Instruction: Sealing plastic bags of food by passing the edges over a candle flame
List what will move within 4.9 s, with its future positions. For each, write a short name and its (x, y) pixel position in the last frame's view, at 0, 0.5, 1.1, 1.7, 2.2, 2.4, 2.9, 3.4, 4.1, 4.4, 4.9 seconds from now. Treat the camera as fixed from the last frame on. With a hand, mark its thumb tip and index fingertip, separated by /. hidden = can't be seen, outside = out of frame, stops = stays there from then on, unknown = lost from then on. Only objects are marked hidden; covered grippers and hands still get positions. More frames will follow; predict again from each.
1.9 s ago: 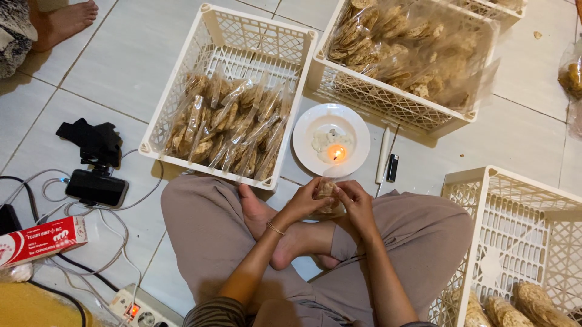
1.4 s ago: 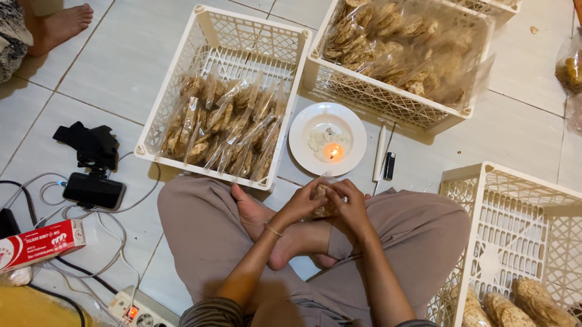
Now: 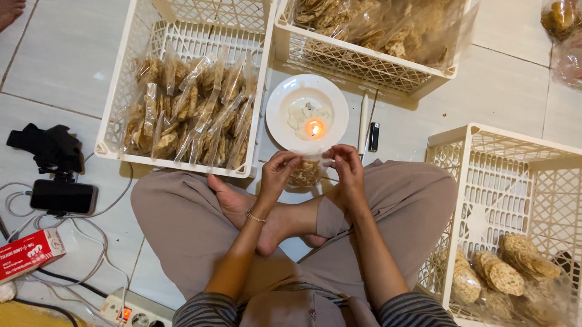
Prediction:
clear plastic bag of round chips: (306, 173) (304, 178) (307, 174) (307, 178) (307, 181) (307, 182) (313, 180) (308, 183) (306, 169) (303, 170) (294, 179)
left hand: (298, 158)/(300, 156) (302, 160)/(301, 151) (300, 159)/(303, 154) (301, 161)/(304, 154) (302, 164)/(307, 158) (304, 163)/(308, 156) (307, 177)/(309, 159) (305, 170)/(310, 161) (293, 154)/(296, 154) (291, 153)/(295, 155) (280, 151)/(285, 156)
right hand: (336, 156)/(335, 148) (313, 172)/(313, 164) (317, 167)/(316, 164) (318, 166)/(319, 171) (317, 173)/(319, 172) (312, 170)/(314, 171) (325, 167)/(324, 166) (316, 173)/(315, 166) (333, 156)/(329, 159) (323, 162)/(326, 148) (331, 168)/(327, 169)

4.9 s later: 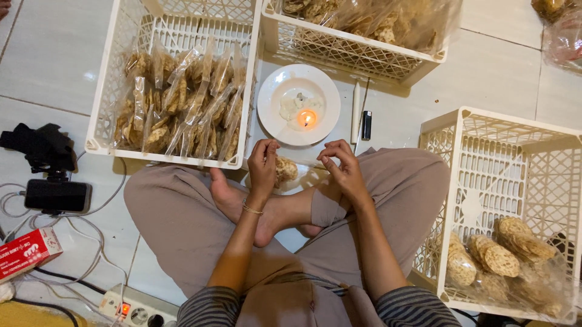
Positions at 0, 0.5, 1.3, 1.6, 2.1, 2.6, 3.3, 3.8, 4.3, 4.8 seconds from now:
clear plastic bag of round chips: (286, 170) (294, 164) (288, 168) (280, 180) (282, 196) (282, 219) (263, 226) (251, 218) (255, 216) (257, 212)
left hand: (271, 141)/(277, 147) (275, 142)/(281, 146) (273, 151)/(272, 150) (259, 166)/(257, 165) (260, 189)/(256, 188) (240, 195)/(241, 198) (219, 211)/(226, 209) (217, 204)/(222, 201) (217, 204)/(220, 197) (224, 192)/(228, 188)
right hand: (323, 157)/(319, 158) (310, 163)/(318, 137) (307, 160)/(309, 155) (296, 175)/(306, 165) (298, 191)/(303, 180) (312, 202)/(300, 197) (287, 201)/(277, 201) (270, 201)/(265, 195) (278, 188)/(270, 184) (284, 186)/(281, 172)

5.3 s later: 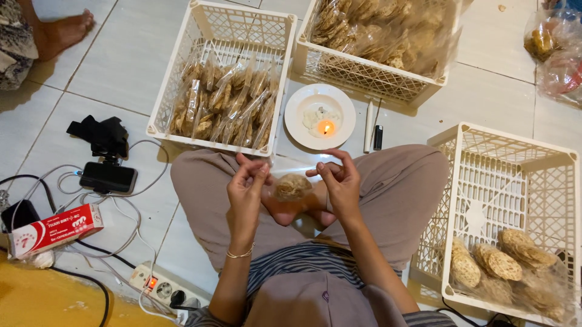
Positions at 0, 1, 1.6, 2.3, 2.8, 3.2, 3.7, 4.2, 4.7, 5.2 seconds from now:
clear plastic bag of round chips: (292, 187) (303, 185) (300, 184) (307, 193) (316, 199) (318, 199) (311, 202) (307, 202) (314, 202) (330, 199)
left hand: (266, 166)/(265, 162) (280, 176)/(284, 166) (270, 169)/(275, 169) (268, 169)/(272, 164) (311, 178)/(315, 177) (314, 183)/(315, 179) (306, 184)/(306, 187) (302, 185)/(302, 191) (315, 187)/(314, 193) (330, 186)/(325, 188)
right hand: (320, 165)/(323, 150) (334, 169)/(334, 162) (333, 170)/(330, 169) (335, 176)/(331, 177) (335, 180)/(330, 179) (334, 179)/(329, 179) (325, 180)/(320, 176) (321, 181)/(315, 175) (332, 182)/(326, 172) (341, 181)/(338, 184)

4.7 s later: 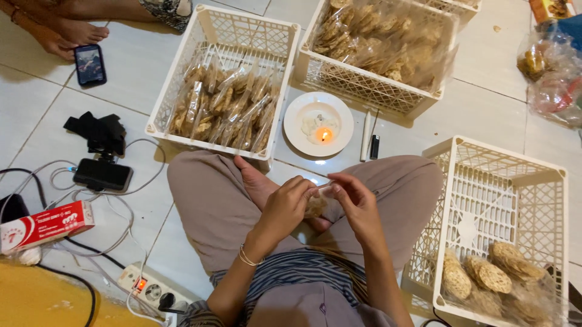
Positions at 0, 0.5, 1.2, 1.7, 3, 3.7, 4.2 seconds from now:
clear plastic bag of round chips: (315, 204) (330, 202) (349, 191) (341, 201) (335, 200) stops
left hand: (316, 189)/(314, 195) (330, 189)/(325, 191) (351, 170)/(342, 179) (344, 174)/(338, 188) (342, 176)/(338, 184) (342, 171)/(338, 184) (346, 181)/(339, 181)
right hand: (333, 185)/(327, 175) (341, 185)/(338, 188) (371, 172)/(366, 164) (357, 193)/(361, 174) (335, 199)/(337, 179) (350, 186)/(347, 181) (352, 184)/(350, 182)

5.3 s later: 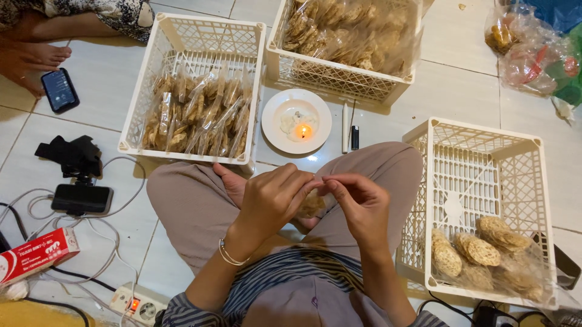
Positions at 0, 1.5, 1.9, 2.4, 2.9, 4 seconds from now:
clear plastic bag of round chips: (311, 203) (266, 205) (266, 189) (252, 177) (255, 183) (257, 182)
left hand: (318, 180)/(310, 180) (260, 183)/(258, 180) (255, 178)/(254, 183) (236, 173)/(240, 174) (244, 169)/(246, 182) (254, 175)/(252, 173)
right hand: (325, 181)/(322, 176) (276, 181)/(271, 181) (273, 170)/(270, 169) (257, 158)/(253, 157) (266, 157)/(257, 157) (261, 166)/(254, 166)

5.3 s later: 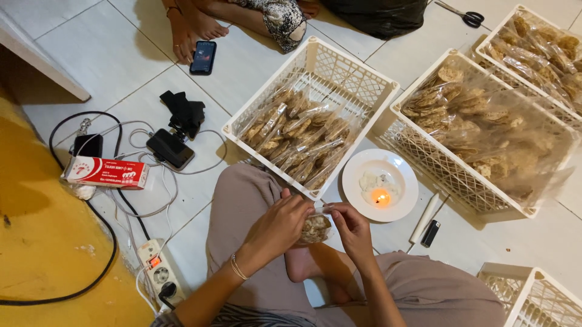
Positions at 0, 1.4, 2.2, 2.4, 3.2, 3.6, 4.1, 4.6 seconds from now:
clear plastic bag of round chips: (314, 228) (315, 233) (317, 230) (320, 229) (346, 226) (370, 225) (377, 222) (365, 226)
left hand: (310, 213)/(313, 211) (316, 223)/(319, 218) (310, 216)/(312, 215) (315, 215)/(317, 213) (333, 195)/(333, 198) (355, 188)/(357, 191) (361, 190)/(362, 194) (350, 193)/(350, 195)
right hand: (333, 211)/(325, 210) (334, 211)/(328, 210) (339, 213)/(331, 212) (344, 211)/(337, 208) (376, 206)/(371, 207) (405, 206)/(397, 205) (407, 206)/(402, 204) (392, 211)/(388, 209)

